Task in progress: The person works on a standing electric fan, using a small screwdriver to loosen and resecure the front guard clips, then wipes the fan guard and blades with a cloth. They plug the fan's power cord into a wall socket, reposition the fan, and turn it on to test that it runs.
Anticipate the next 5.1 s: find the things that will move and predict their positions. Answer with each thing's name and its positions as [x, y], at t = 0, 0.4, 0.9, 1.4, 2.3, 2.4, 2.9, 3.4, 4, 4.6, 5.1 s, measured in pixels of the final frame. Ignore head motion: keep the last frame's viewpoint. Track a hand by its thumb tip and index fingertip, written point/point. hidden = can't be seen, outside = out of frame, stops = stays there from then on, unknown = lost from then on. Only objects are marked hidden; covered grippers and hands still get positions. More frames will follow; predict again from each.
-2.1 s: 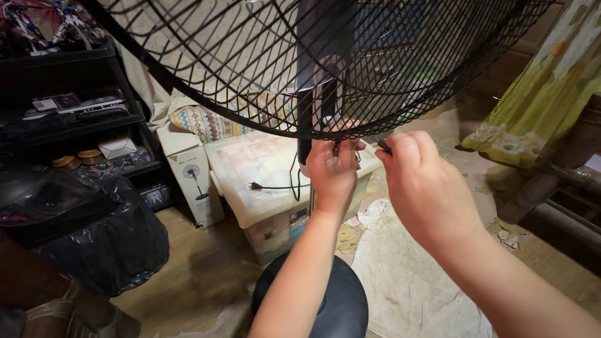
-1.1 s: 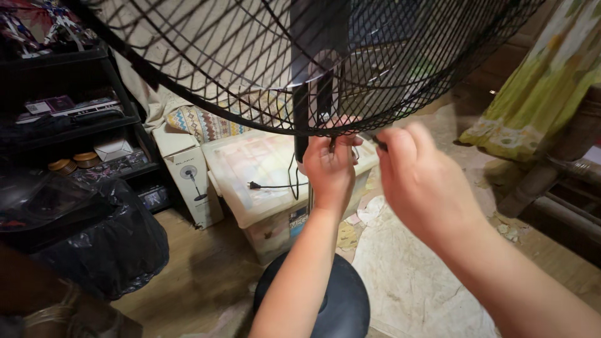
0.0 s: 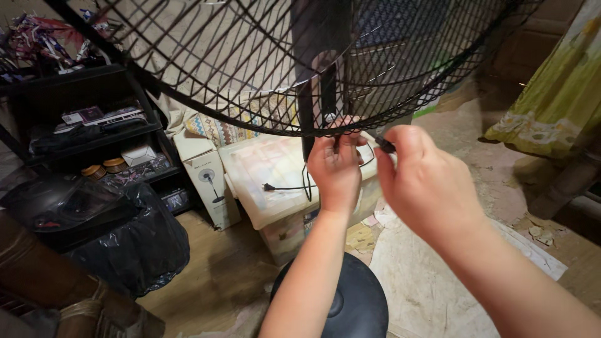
left hand: [349, 130]/[352, 127] [347, 131]/[351, 126] [348, 131]/[351, 126] [349, 131]/[350, 124] [346, 130]/[348, 125] [347, 129]/[348, 124] [357, 132]/[360, 132] [357, 135]/[359, 128] [358, 136]/[358, 134] [361, 139]/[361, 139] [365, 139]/[365, 138]
right hand: [375, 151]/[393, 136] [372, 146]/[395, 138] [374, 148]/[394, 140] [379, 143]/[398, 136] [379, 146]/[398, 152] [382, 139]/[400, 152] [396, 152]/[404, 135] [394, 159]/[399, 140] [389, 150]/[403, 144] [387, 159]/[401, 146] [390, 154]/[406, 142]

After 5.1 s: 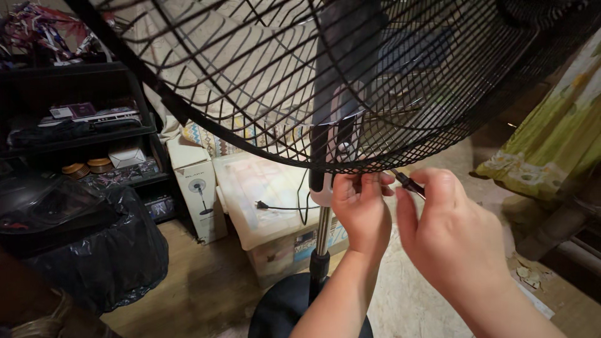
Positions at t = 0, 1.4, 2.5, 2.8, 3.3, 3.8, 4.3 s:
small black screwdriver: [408, 183] [406, 168] [406, 182] [406, 184] [407, 183] [406, 174] [415, 176]
right hand: [402, 189]/[419, 179] [404, 176]/[418, 177] [409, 201]/[418, 178] [409, 202]/[417, 181] [410, 200]/[418, 179] [408, 186]/[422, 177] [413, 187]/[426, 174]

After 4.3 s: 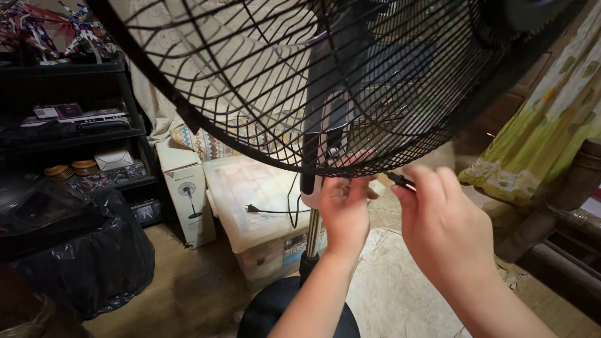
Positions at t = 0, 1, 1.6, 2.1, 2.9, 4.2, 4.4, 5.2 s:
black standing fan: [333, 92] [335, 95] [334, 98] [341, 93] [359, 110] [325, 144] stops
small black screwdriver: [400, 180] [391, 190] [387, 176] [390, 175] [363, 172] [164, 254] hidden hidden
left hand: [363, 171]/[361, 165] [358, 169]/[358, 169] [359, 168]/[358, 166] [356, 164]/[356, 165] [342, 148]/[344, 149] [154, 245]/[162, 236] outside outside
right hand: [398, 191]/[410, 178] [384, 197]/[401, 182] [400, 175]/[386, 191] [382, 183]/[397, 182] [368, 168]/[364, 177] [184, 254]/[173, 258] [95, 313]/[81, 311] [112, 314]/[102, 322]

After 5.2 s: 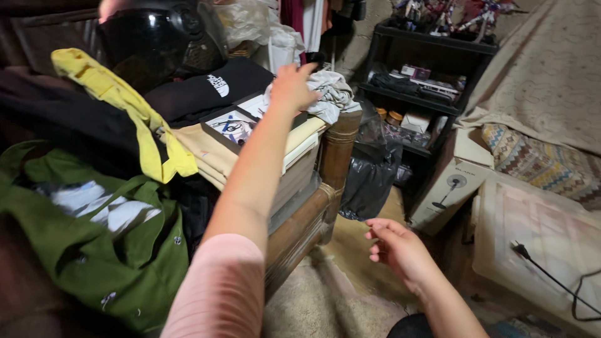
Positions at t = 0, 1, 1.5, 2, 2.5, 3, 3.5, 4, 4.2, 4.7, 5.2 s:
light grey cloth: [326, 94] outside outside outside outside outside outside outside outside hidden outside
left hand: [327, 94]/[315, 53] outside outside outside outside outside [580, 212]/outside [502, 195]/[529, 197] [501, 199]/[532, 208] [472, 176]/[503, 171] outside
right hand: [379, 226]/[369, 225] outside outside [588, 312]/[592, 313] outside outside outside unknown

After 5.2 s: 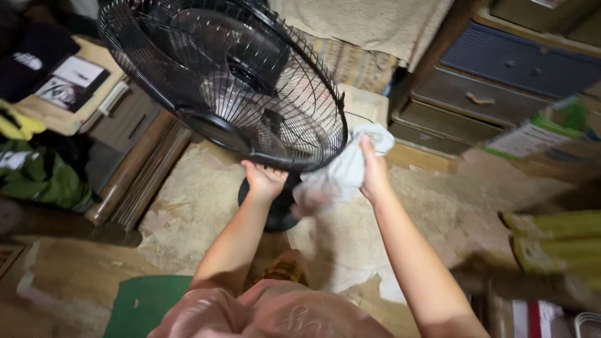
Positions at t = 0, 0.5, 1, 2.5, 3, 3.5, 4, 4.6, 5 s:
black standing fan: [239, 99] [222, 112] [202, 131] [253, 118] stops
light grey cloth: [343, 174] [339, 120] [238, 63] [299, 158] [347, 151] [336, 131] [303, 161] [315, 155] [353, 114]
black power cord with plug: [308, 159] [308, 159] [308, 159] [308, 159] [308, 159] [305, 122] [329, 105] [322, 111] [320, 114]
left hand: [238, 158]/[265, 146] [241, 160]/[266, 144] [223, 174]/[242, 164] [265, 173]/[264, 178] [297, 145]/[292, 145] [281, 150]/[263, 152] [282, 162]/[279, 157] [266, 152]/[268, 152] [274, 146]/[264, 153]
right hand: [369, 138]/[355, 136] [345, 98]/[331, 108] [248, 48]/[230, 51] [296, 146]/[294, 144] [341, 132]/[343, 140] [335, 113]/[328, 124] [275, 161]/[273, 156] [312, 149]/[303, 144] [347, 114]/[344, 107]

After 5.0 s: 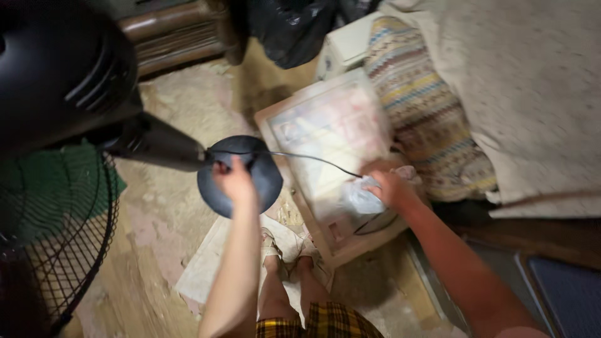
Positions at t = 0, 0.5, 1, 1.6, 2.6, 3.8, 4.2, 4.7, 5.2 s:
light grey cloth: [368, 194] [382, 176] [408, 163] [412, 174] [435, 186] [525, 139] [536, 145] [361, 194] [361, 194]
black power cord with plug: [324, 162] [364, 125] [466, 103] [432, 220] [332, 150] [372, 93] [311, 196] [404, 149] [432, 223]
left hand: [237, 150]/[223, 147] [305, 107]/[296, 112] [388, 62]/[396, 56] [429, 76]/[423, 74] [372, 2]/outside [349, 77]/[345, 87] [336, 50]/[344, 63] [401, 139]/[412, 142] [489, 156]/[472, 166]
right hand: [362, 188]/[368, 177] [429, 170]/[435, 157] [474, 159]/[479, 145] [484, 170]/[489, 155] [471, 176]/[479, 164] outside outside [525, 106]/[487, 88] outside/[593, 151]

